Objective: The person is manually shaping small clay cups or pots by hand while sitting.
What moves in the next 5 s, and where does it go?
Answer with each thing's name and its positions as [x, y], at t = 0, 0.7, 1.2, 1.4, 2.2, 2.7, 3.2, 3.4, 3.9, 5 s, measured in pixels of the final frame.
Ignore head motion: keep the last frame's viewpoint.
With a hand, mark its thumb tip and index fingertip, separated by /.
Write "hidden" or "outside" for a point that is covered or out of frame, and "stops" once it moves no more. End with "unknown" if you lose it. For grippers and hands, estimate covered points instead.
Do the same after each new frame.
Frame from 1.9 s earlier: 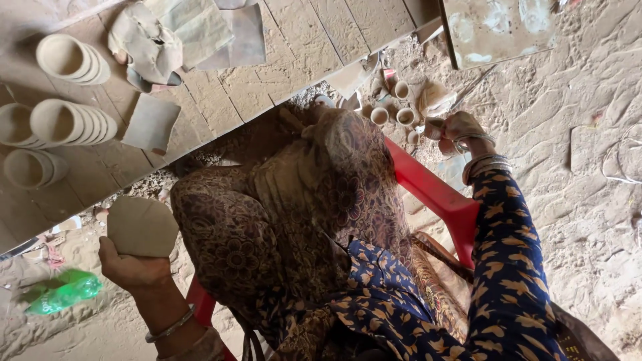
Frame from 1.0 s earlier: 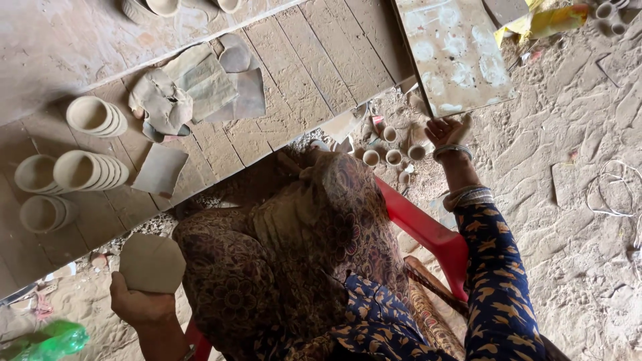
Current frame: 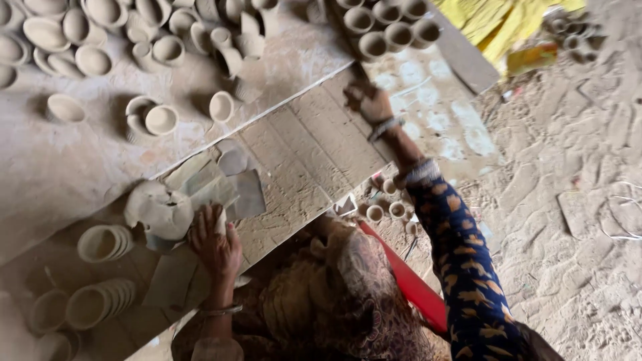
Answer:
rounded sandpaper piece: [217, 221] [224, 218] [224, 222] [225, 221] [219, 232] [224, 264] [220, 308] [210, 327] [219, 324] [198, 355]
long board carrying clay cups: [421, 85] [421, 85] [421, 85] [421, 85] [418, 88] [383, 103] [368, 126] [363, 132] [316, 142] [261, 219]
small clay cup: [317, 10] [328, 23] [178, 103] [175, 117] [183, 146] stops
left hand: [230, 222]/[216, 204] [233, 223]/[224, 207] [233, 224]/[221, 209] [234, 225]/[223, 210] [231, 236]/[217, 216] [232, 273]/[224, 257] [211, 316]/[218, 306] [200, 339]/[195, 321] [201, 342]/[202, 319] outside/[178, 343]
right hand: [349, 89]/[348, 85] [328, 46]/[330, 35] [212, 154]/[207, 121] [207, 163]/[206, 129] [467, 148]/[500, 140] [427, 173]/[439, 179] [402, 176]/[417, 171] [392, 180]/[407, 177] [345, 194]/[349, 195] [270, 301]/[272, 295]

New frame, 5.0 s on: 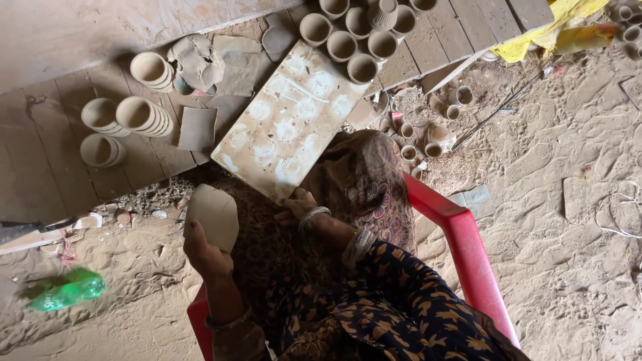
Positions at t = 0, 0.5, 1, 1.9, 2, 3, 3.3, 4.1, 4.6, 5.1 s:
rounded sandpaper piece: [214, 217] [173, 215] [180, 219] [193, 229] [187, 228] [376, 162] [343, 181] [338, 173] [325, 152] [317, 165]
long board carrying clay cups: [306, 98] [335, 74] stops
ribbed clay cup: [315, 29] [315, 29] [315, 29] [339, 57] [357, 72] [347, 154] [344, 177] [347, 178] [330, 171] hidden
left hand: [190, 221]/[196, 203] [145, 220]/[153, 200] [148, 226]/[162, 207] [158, 236]/[173, 215] [155, 234]/[170, 212] [374, 171]/[384, 136] [360, 195]/[355, 140] [337, 154]/[337, 129] [309, 133]/[322, 126] [335, 162]/[340, 141]
right hand: [281, 199]/[283, 196] [306, 152]/[305, 153] [344, 99]/[348, 91] [359, 60]/[357, 56] [378, 69]/[363, 62] [365, 131]/[348, 129] [355, 157]/[335, 158] [337, 150]/[330, 153] [328, 161]/[325, 158] [320, 166]/[322, 166]

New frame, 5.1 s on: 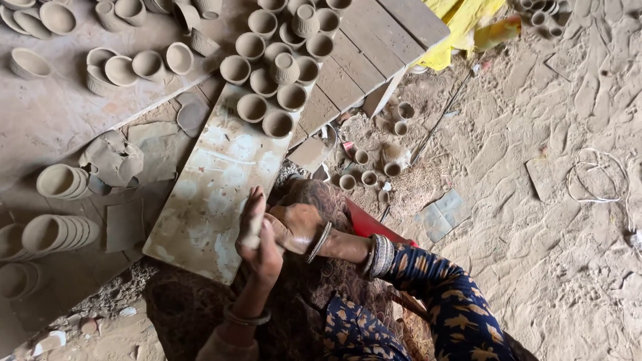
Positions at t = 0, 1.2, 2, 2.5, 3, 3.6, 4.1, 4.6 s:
rounded sandpaper piece: [251, 229] [306, 265] [284, 246] [304, 265] [250, 201] [260, 209] [272, 212] [244, 215]
ribbed clay cup: hidden hidden hidden hidden [262, 244] [272, 258] [297, 247] [308, 202]
left hand: [269, 220]/[268, 199] [304, 235]/[294, 216] [285, 227]/[290, 208] [255, 210]/[256, 193] [253, 212]/[261, 199] [261, 209]/[278, 195] [266, 203]/[261, 188] [248, 211]/[236, 184]
right hand: [264, 223]/[270, 219] [278, 226]/[288, 211] [270, 227]/[277, 220] [265, 236]/[269, 225] [261, 251]/[256, 227] [269, 253]/[271, 243] [288, 232]/[278, 227] [316, 169]/[286, 202]

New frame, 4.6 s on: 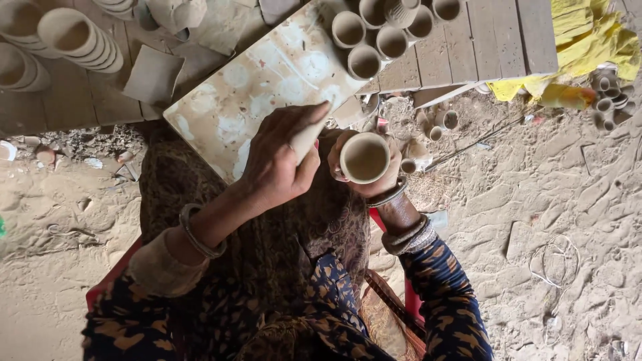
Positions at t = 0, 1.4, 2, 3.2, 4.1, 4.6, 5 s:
rounded sandpaper piece: [308, 138] [328, 200] [325, 164] [330, 178] [344, 186] [346, 180] [337, 189]
ribbed clay cup: [364, 158] [333, 175] [341, 153] [328, 159] [358, 170] [349, 162] [348, 158]
left hand: [313, 136]/[318, 102] [334, 187]/[335, 174] [341, 177]/[343, 171] [340, 184]/[344, 161] [349, 190]/[355, 179] [360, 163]/[371, 158] [347, 188]/[350, 182]
right hand: [393, 131]/[341, 146] [348, 157]/[332, 150] [352, 141]/[343, 132] [338, 147]/[330, 135] [364, 145]/[350, 142] [357, 152]/[343, 147] [350, 149]/[351, 134]

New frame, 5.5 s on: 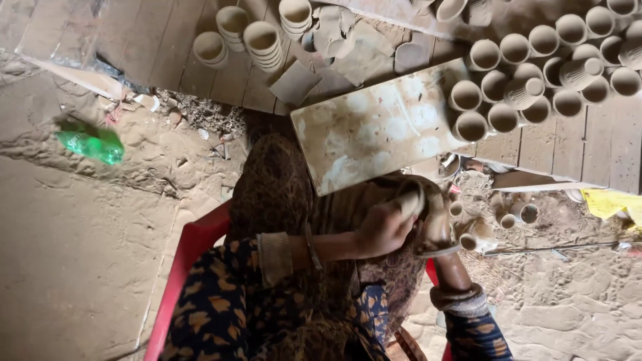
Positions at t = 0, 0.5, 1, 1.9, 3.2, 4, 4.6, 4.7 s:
rounded sandpaper piece: [408, 204] [398, 160] [387, 166] [370, 164] [423, 225] [406, 188] [401, 186] [387, 183]
ribbed clay cup: [413, 196] [452, 184] [434, 191] [460, 210] hidden [380, 224] [373, 227] [397, 205]
left hand: [416, 213]/[421, 210] [399, 174]/[403, 165] [383, 176]/[404, 164] [360, 171]/[370, 163] [424, 233]/[447, 207] [403, 177]/[411, 182] [392, 188]/[408, 174] [377, 203]/[400, 171]
right hand: [431, 191]/[420, 187] [475, 175]/[452, 172] [443, 182]/[471, 165] [493, 191]/[448, 182] [426, 200]/[413, 197] [397, 212]/[390, 206] [387, 216]/[381, 204] [413, 211]/[394, 196]

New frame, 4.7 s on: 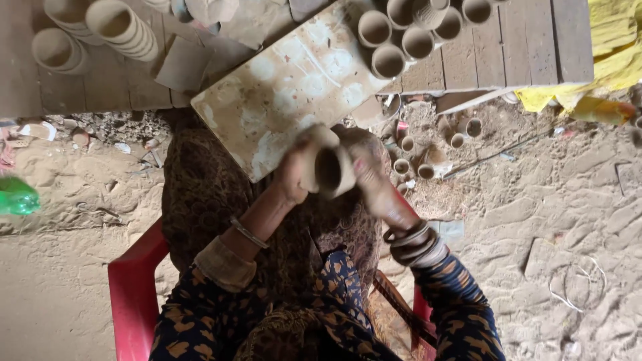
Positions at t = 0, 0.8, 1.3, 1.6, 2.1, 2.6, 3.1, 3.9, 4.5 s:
rounded sandpaper piece: [316, 152] [305, 144] [299, 133] [362, 187] [357, 191] [364, 155] [350, 181] [346, 160] [356, 173]
ribbed clay cup: [335, 170] [339, 153] [374, 145] [379, 167] [367, 165] [372, 134] [361, 156] [357, 144] [367, 156]
left hand: [313, 177]/[325, 135] [292, 138]/[315, 116] [303, 152]/[312, 127] [355, 168]/[374, 169] [350, 181]/[364, 160] [369, 175]/[371, 170] [364, 177]/[365, 175] [362, 166]/[370, 159] [354, 179]/[364, 167]
right hand: [350, 173]/[331, 161] [337, 174]/[361, 130] [400, 154]/[368, 122] [397, 142]/[368, 140] [379, 142]/[373, 136] [366, 144]/[389, 128] [360, 152]/[358, 143] [370, 127]/[347, 132] [384, 134]/[371, 130]

